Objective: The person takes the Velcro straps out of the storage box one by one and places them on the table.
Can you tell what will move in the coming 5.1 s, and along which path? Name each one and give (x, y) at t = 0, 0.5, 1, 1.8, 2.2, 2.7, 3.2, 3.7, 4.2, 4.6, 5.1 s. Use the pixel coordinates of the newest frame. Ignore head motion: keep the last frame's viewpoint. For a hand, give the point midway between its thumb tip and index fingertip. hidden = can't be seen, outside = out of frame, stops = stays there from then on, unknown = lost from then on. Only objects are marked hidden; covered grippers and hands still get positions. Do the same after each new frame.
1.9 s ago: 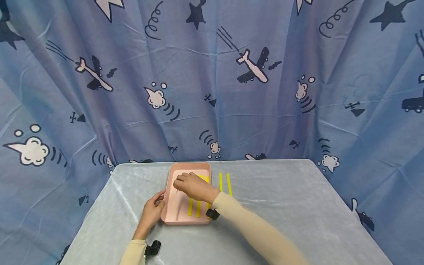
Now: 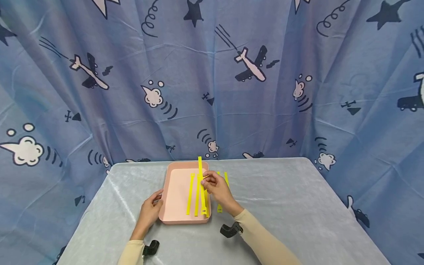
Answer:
yellow Velcro strap: (202, 185) (214, 185) (224, 187) (232, 188) (235, 187) stops
right hand: (209, 178) (222, 178) (233, 179) (245, 182) (247, 182) (246, 185) (246, 185) (245, 181) (233, 177) (225, 176) (215, 176)

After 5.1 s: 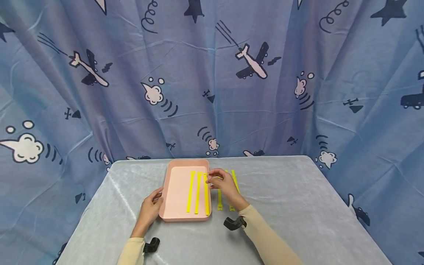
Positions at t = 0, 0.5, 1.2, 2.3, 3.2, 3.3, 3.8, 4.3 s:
right hand: (215, 175) (207, 176) (195, 185) (195, 189) (194, 193) (194, 194) (192, 194) (193, 190)

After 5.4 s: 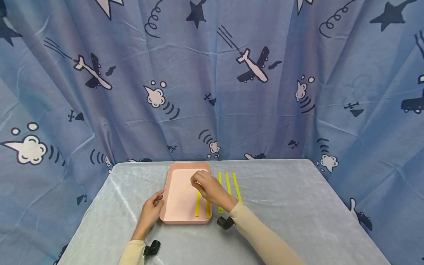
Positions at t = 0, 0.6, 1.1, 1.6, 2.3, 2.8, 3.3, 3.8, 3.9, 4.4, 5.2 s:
yellow Velcro strap: (193, 185) (201, 184) (209, 185) (219, 186) (232, 188) (243, 188) (249, 187) stops
right hand: (200, 184) (206, 179) (215, 179) (226, 178) (240, 181) (251, 180) (257, 180) stops

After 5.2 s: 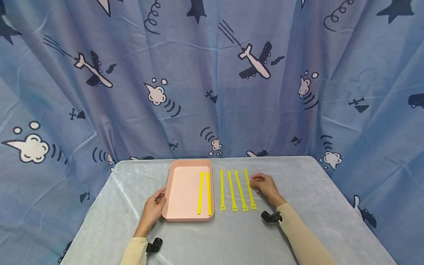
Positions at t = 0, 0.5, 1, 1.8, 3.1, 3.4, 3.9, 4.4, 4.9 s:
right hand: (257, 179) (251, 180) (239, 181) (223, 180) (205, 188) (204, 190) (203, 194) (204, 192) (200, 196)

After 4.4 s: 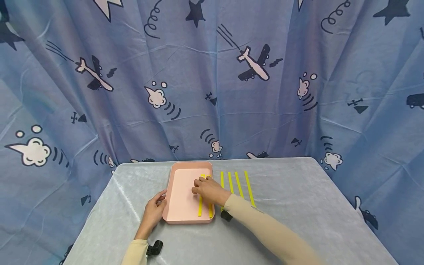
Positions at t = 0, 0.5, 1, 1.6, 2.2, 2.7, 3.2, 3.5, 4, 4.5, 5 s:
yellow Velcro strap: (201, 196) (196, 197) (195, 198) (190, 200) (189, 199) (189, 195) (190, 191) (193, 190) (197, 193) (203, 192) (210, 190)
right hand: (204, 194) (200, 197) (197, 198) (197, 199) (197, 195) (196, 194) (198, 190) (198, 188) (201, 185) (210, 183) (217, 181)

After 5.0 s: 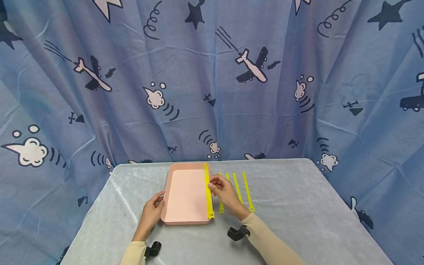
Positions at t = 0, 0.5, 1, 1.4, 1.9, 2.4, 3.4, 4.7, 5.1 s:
yellow Velcro strap: (209, 191) (219, 189) (229, 188) (237, 188) (247, 187) (256, 187) (257, 187) (255, 181) (255, 181)
right hand: (216, 182) (226, 181) (236, 182) (244, 182) (255, 181) (263, 180) (264, 180) (260, 181) (246, 181)

